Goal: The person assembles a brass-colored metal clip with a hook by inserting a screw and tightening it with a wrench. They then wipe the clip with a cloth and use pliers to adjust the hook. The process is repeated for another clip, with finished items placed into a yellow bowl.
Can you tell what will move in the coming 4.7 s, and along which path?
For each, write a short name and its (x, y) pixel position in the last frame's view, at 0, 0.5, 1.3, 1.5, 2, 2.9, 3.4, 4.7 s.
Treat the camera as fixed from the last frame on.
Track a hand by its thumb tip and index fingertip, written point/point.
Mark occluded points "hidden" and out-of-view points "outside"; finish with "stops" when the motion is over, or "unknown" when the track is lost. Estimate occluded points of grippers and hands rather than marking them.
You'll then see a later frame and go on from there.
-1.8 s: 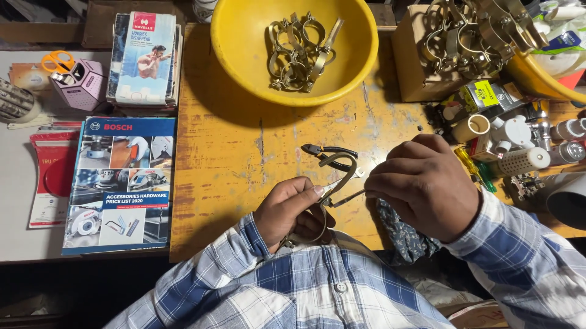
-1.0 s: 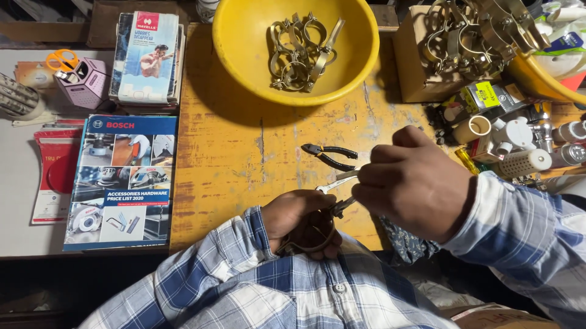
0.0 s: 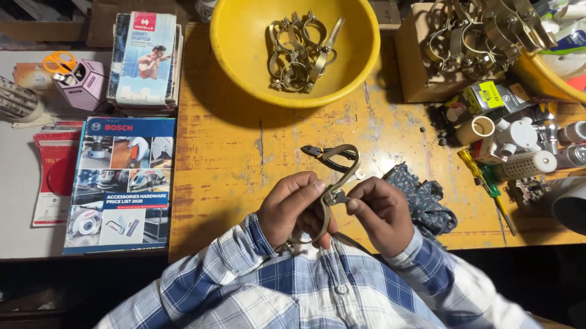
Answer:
brass pipe clip with hook: (325, 196) (308, 185) (325, 219) (326, 222) (324, 214) (324, 209) (321, 218) (324, 220)
larger steel open-end wrench: (342, 197) (348, 189) (351, 206) (347, 213) (352, 201) (355, 199) (341, 206) (352, 207)
left hand: (316, 183)/(321, 199) (293, 169)/(309, 188) (331, 200)/(333, 215) (333, 200)/(332, 219) (319, 198)/(324, 213) (319, 194)/(326, 209) (325, 199)/(329, 217) (323, 208)/(323, 221)
right hand: (350, 207)/(353, 204) (364, 201)/(362, 201) (370, 208)/(364, 203) (362, 206)/(366, 202) (366, 203)/(364, 195) (373, 198)/(371, 190) (364, 211)/(357, 198) (363, 210)/(364, 199)

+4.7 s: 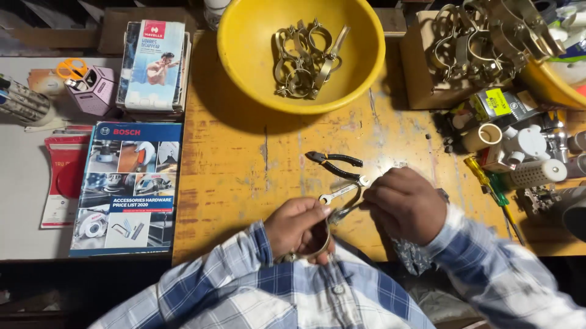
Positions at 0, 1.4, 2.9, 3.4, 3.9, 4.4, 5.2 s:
brass pipe clip with hook: (325, 219) (323, 179) (310, 213) (312, 202) (322, 210) (317, 203) (332, 201)
larger steel open-end wrench: (353, 207) hidden (364, 188) (371, 181) (364, 185) (358, 185) (365, 198)
left hand: (324, 207)/(324, 221) (311, 180)/(317, 160) (318, 247)/(329, 196) (322, 233)/(324, 179) (324, 242)/(333, 192) (327, 238)/(333, 186) (338, 227)/(343, 177)
right hand: (365, 209)/(366, 198) (332, 194)/(326, 201) (375, 190)/(371, 188) (404, 181)/(391, 170) (400, 196)/(379, 177) (366, 192)/(360, 197) (358, 185)/(358, 186)

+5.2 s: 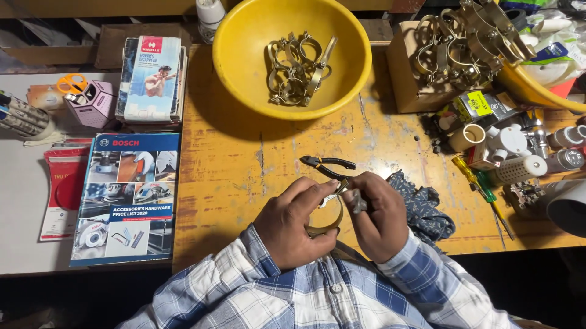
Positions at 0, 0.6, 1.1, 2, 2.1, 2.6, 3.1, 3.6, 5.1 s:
brass pipe clip with hook: (326, 207) (328, 208) (328, 211) (326, 232) (324, 233) (314, 233) (316, 232) (316, 234) (301, 214)
larger steel open-end wrench: (357, 203) (370, 196) (365, 194) (351, 220) (344, 221) (340, 221) (348, 214) (336, 222) (328, 204)
left hand: (332, 231)/(336, 182) (335, 232)/(335, 184) (333, 233)/(332, 188) (331, 257)/(332, 224) (330, 254)/(337, 222) (320, 254)/(324, 227) (321, 252)/(322, 221) (317, 258)/(322, 231) (307, 235)/(311, 205)
right hand: (350, 191)/(350, 192) (350, 197)/(351, 204) (349, 208)/(346, 205) (377, 230)/(363, 212) (369, 229)/(367, 220) (349, 222)/(351, 220) (365, 216)/(358, 206) (353, 226)/(350, 216) (332, 211)/(348, 207)

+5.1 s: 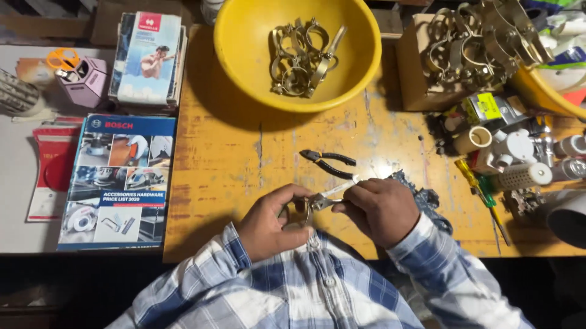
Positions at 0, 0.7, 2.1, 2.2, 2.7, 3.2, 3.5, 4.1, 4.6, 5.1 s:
brass pipe clip with hook: (304, 210) (297, 204) (319, 192) (322, 190) (310, 190) (321, 187) (318, 180) (303, 197) (305, 196) (321, 210)
larger steel open-end wrench: (331, 201) (406, 179) (405, 198) stops
left hand: (309, 232)/(314, 201) (307, 224)/(301, 192) (329, 218)/(323, 172) (332, 216)/(326, 172) (312, 198)/(308, 169) (327, 244)/(342, 238) (301, 219)/(291, 191) (307, 209)/(321, 206) (307, 206)/(323, 201) (325, 229)/(330, 219)
right hand: (335, 208)/(351, 205) (401, 180)/(400, 177) (355, 214)/(350, 202) (357, 210)/(352, 204) (357, 205)/(352, 201) (352, 200)/(338, 212) (350, 207)/(339, 208) (360, 229)/(348, 220) (362, 242)/(352, 240) (348, 221)/(346, 211)

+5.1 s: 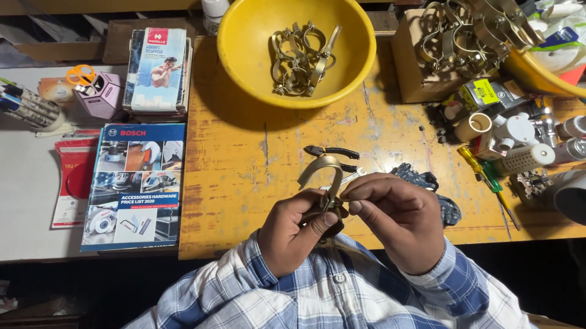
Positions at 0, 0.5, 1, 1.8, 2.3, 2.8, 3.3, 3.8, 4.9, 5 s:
brass pipe clip with hook: (330, 198) (332, 197) (335, 196) (302, 187) (302, 187) (313, 189) (317, 196) (317, 197) (316, 202) (309, 198)
black-handled cutting pliers: (331, 154) (331, 154) (331, 154) (331, 154) (339, 147) (352, 202) (347, 208) (350, 209) (353, 230) (365, 219)
left hand: (334, 217)/(339, 208) (338, 216)/(341, 208) (338, 214)/(331, 207) (301, 176)/(300, 192) (303, 181)/(288, 194) (314, 176)/(306, 187) (321, 186)/(313, 198) (322, 187)/(314, 198) (321, 189)/(306, 201) (312, 184)/(299, 197)
right hand: (357, 207)/(355, 198) (355, 210)/(352, 204) (352, 207)/(350, 200) (355, 175)/(356, 169) (344, 151)/(339, 149) (356, 220)/(347, 198) (358, 223)/(346, 201) (359, 221)/(349, 205) (373, 228)/(353, 244) (378, 226)/(360, 222)

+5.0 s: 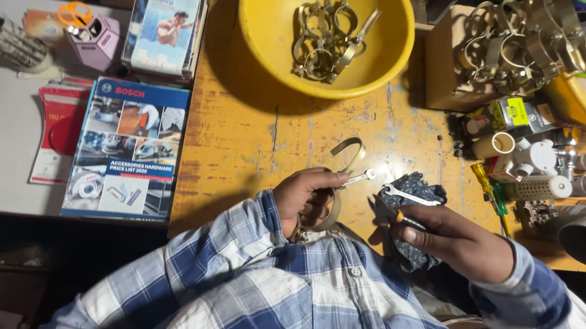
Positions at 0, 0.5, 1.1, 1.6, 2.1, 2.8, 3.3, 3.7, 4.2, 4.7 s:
brass pipe clip with hook: (335, 190) (334, 186) (326, 157) (368, 204) (332, 196) (327, 187) (320, 169) (339, 182) (333, 167) (330, 182)
black-handled cutting pliers: (392, 222) (381, 196) hidden hidden (393, 203) (393, 203) (393, 203) (393, 203) hidden hidden
left hand: (341, 176)/(324, 187) (333, 159)/(309, 189) (315, 128)/(327, 152) (338, 205)/(340, 216) (350, 205)/(345, 187) (342, 198)/(336, 173) (334, 161)/(344, 155) (355, 204)/(350, 158) (367, 202)/(391, 183) (326, 161)/(361, 170)
right hand: (404, 231)/(382, 223) (380, 210)/(379, 192) (360, 217)/(362, 187) (395, 205)/(393, 196) (395, 166)/(392, 162) (396, 115)/(389, 112) (380, 189)/(377, 188) (391, 190)/(388, 188) (362, 212)/(355, 199) (354, 227)/(345, 205)

